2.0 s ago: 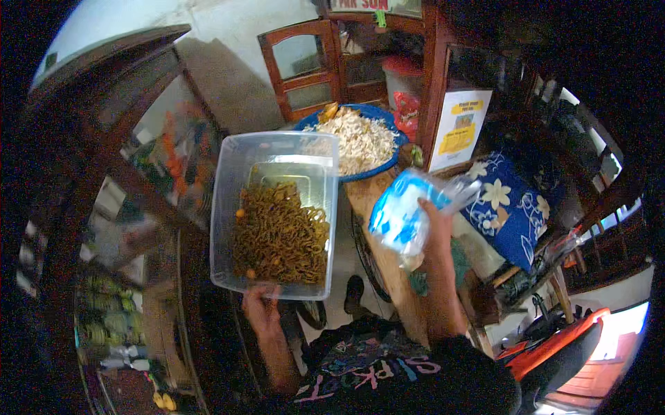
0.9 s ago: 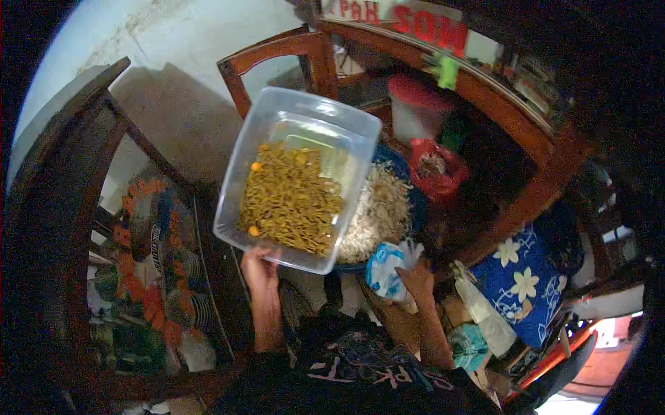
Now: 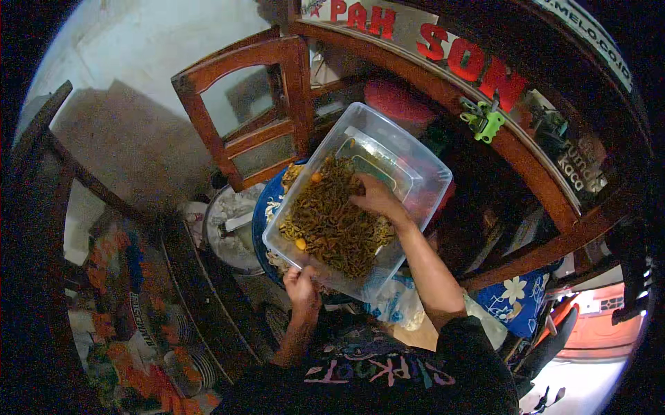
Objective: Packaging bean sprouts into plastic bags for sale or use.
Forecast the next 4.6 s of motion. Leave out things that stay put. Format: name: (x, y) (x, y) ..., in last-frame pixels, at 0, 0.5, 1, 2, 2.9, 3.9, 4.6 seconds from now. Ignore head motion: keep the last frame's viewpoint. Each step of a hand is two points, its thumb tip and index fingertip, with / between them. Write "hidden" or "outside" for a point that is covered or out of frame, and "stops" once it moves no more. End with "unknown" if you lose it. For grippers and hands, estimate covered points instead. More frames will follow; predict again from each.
clear plastic tub of yellow-brown food: (357, 202) (354, 197) (314, 190) (314, 190) (299, 244) (236, 248) (247, 247)
large yellow chicken piece: (299, 176) (299, 176) (299, 176) (299, 176) (299, 176) (299, 176) (304, 159)
left hand: (313, 266)/(312, 262) (303, 258)/(301, 251) (278, 255)/(275, 253) (277, 265)/(273, 260) (276, 317)/(270, 314) (220, 315)/(223, 311) (237, 310)/(237, 308)
right hand: (350, 200)/(350, 171) (341, 153)/(350, 144) (344, 220)/(330, 206) (335, 212)/(330, 205) (331, 258)/(335, 249) (322, 158)/(331, 151) (314, 157)/(325, 149)

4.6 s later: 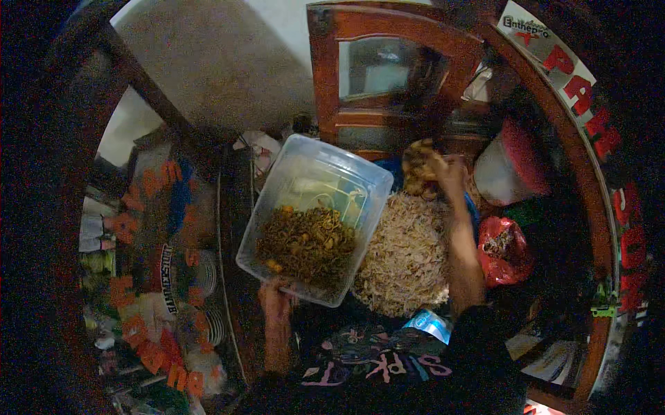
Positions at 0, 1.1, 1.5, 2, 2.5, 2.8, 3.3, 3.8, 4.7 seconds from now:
clear plastic tub of yellow-brown food: (315, 220) (288, 234) (317, 220) (327, 219) (318, 218) (320, 222) (342, 220) (357, 231) (524, 208)
large yellow chicken piece: (419, 164) (280, 200) (313, 185) (324, 185) (311, 180) (316, 186) (346, 180) (368, 193) hidden
browned chicken piece: hidden (382, 184) (414, 186) (417, 182) (407, 166) (431, 168) (388, 183) (398, 221) (554, 236)
left hand: (275, 279)/(276, 277) (282, 282)/(286, 281) (282, 276)/(291, 276) (284, 271)/(291, 272) (277, 277)/(286, 279) (287, 276)/(297, 275) (295, 267)/(299, 267) (302, 277)/(304, 279) (495, 161)/(491, 162)
right hand: (427, 165)/(440, 161) (398, 187)/(404, 175) (421, 187)/(424, 189) (437, 169)/(438, 167) (416, 178)/(415, 171) (436, 173)/(436, 170) (395, 211)/(403, 168) (393, 257)/(424, 241) (533, 248)/(537, 257)

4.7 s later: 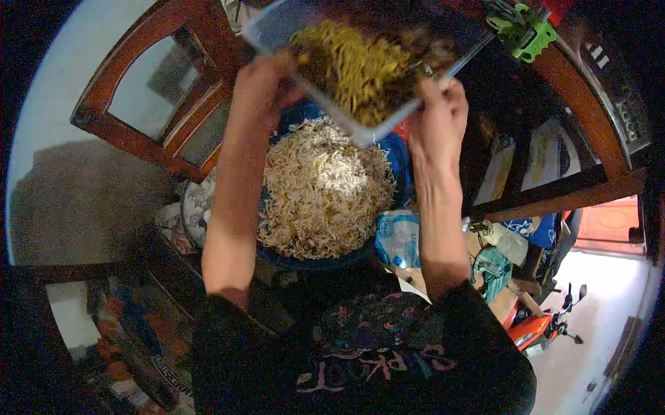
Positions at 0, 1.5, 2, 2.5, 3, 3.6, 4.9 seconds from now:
blue and white pack of plastic bags: (399, 239) (399, 239) (399, 239) (399, 239) (399, 239) (411, 230) (443, 262)
knotted clear bag of pale food: (446, 237) (446, 237) (446, 237) (446, 237) (446, 237) (445, 239) (514, 276)
left hand: (287, 57)/(290, 60) (219, 240)/(220, 231) (212, 255)/(213, 248) (212, 257)/(211, 255) (306, 232)/(302, 225) (429, 252)/(417, 229) (427, 258)/(414, 240)
right hand: (418, 84)/(432, 86) (386, 26)/(397, 29) (402, 28)/(413, 26) (426, 51)/(438, 42) (429, 268)/(439, 256) (439, 252)/(439, 244) (470, 269)/(474, 254)

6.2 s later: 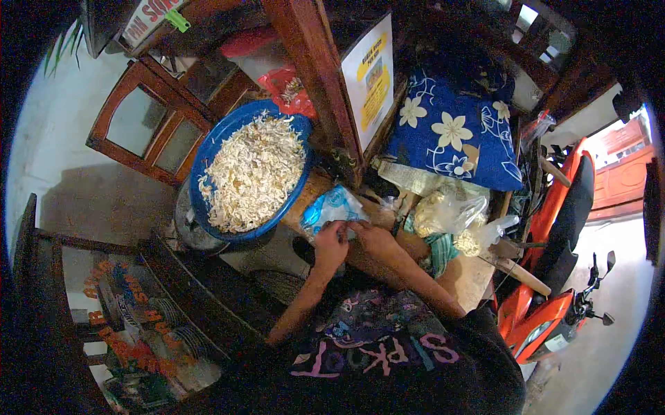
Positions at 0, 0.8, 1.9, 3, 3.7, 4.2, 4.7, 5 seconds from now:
open clear bag of pale food: (447, 212) (447, 212) (447, 212) (447, 212) (447, 212) (472, 237) (443, 243) (432, 211)
knotted clear bag of pale food: (477, 240) (477, 240) (477, 240) (477, 240) (471, 226) (479, 268) (444, 264) (478, 253)
empty clear plastic bag: hidden hidden (357, 227) (369, 239) (345, 211) (426, 168) (441, 196) (448, 211)
left hand: (344, 231)/(344, 220) (357, 245)/(355, 227) (352, 242)/(346, 230) (327, 247)/(333, 220) (329, 231)/(309, 193) (415, 196)/(398, 159) (409, 256)/(420, 236) (417, 220)/(412, 193)
right hand: (356, 246)/(357, 234) (362, 255)/(364, 248) (403, 227)/(409, 216) (391, 252)/(391, 228) (443, 217)/(465, 203) (487, 246)/(482, 242) (458, 228)/(450, 224) (500, 230)/(501, 223)

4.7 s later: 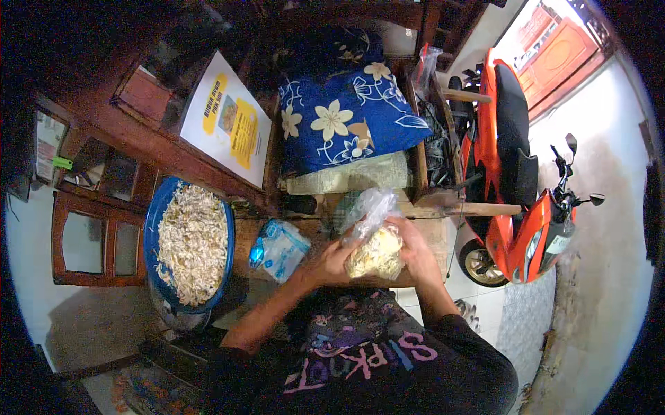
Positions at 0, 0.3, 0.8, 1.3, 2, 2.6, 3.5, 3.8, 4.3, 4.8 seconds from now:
open clear bag of pale food: (372, 241) (347, 217) (327, 217) (330, 222) (351, 219) (338, 228) (339, 227) (337, 226) (332, 226) (332, 226)
knotted clear bag of pale food: (390, 254) (412, 233) (424, 233) stops
empty clear plastic bag: (345, 200) (361, 209) (386, 221) (386, 219) hidden hidden (327, 214) (331, 205) (330, 210) (344, 214)
small dark-handled knife: (308, 250) (308, 250) (308, 250) (308, 250) (308, 250) (308, 250) (308, 250) (308, 250) (297, 244) (282, 254)
left hand: (351, 265)/(353, 241) (341, 229)/(324, 205) (328, 229)/(316, 203) (322, 233)/(312, 202) (345, 252)/(341, 234) (319, 236)/(311, 211) (318, 229)/(314, 199) (313, 226)/(310, 196) (295, 229)/(287, 213) (322, 244)/(313, 246)
right hand: (384, 215)/(375, 215) (421, 200)/(422, 190) (345, 225)/(344, 213) (345, 220)/(344, 212) (301, 218)/(301, 214) (334, 216)/(336, 208) (343, 193)/(357, 204) (342, 189)/(356, 199) (356, 197)/(370, 207) (381, 184)/(392, 199)

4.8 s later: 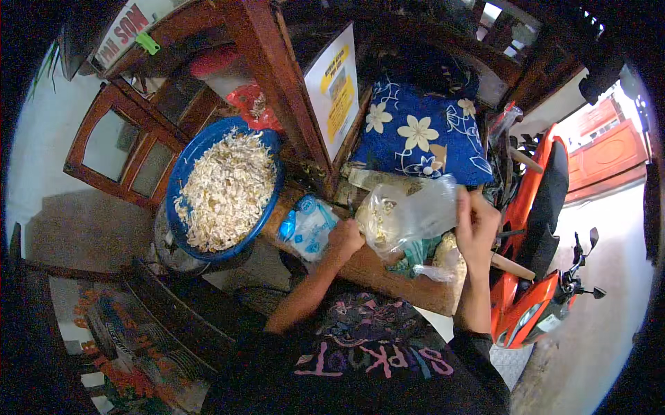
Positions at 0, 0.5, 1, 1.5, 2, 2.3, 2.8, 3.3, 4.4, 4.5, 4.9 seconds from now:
empty clear plastic bag: (428, 209) (422, 214) (424, 224) (397, 220) (395, 205) (394, 214) (408, 219) (391, 212) (414, 181) (434, 181) (436, 175)
small dark-handled knife: (341, 226) (327, 228) (314, 231) (303, 170) (300, 173) (305, 175) (311, 178) hidden hidden hidden hidden
left hand: (363, 235)/(352, 233) (348, 221)/(338, 220) (308, 239)/(308, 225) (314, 187)/(297, 185) (315, 187)/(290, 185) (315, 179)/(308, 182) (307, 170)/(307, 171) (326, 139)/(312, 125) (303, 132)/(302, 126) (294, 140)/(293, 139) (380, 212)/(385, 200)
right hand: (469, 195)/(471, 211) (465, 201)/(465, 213) (472, 209)/(476, 228) (446, 208)/(448, 229) (446, 204)/(445, 209) (440, 213)/(438, 227) (449, 209)/(451, 232) (437, 207)/(438, 229) (469, 200)/(465, 215) (500, 211)/(489, 220) (463, 265)/(484, 236)

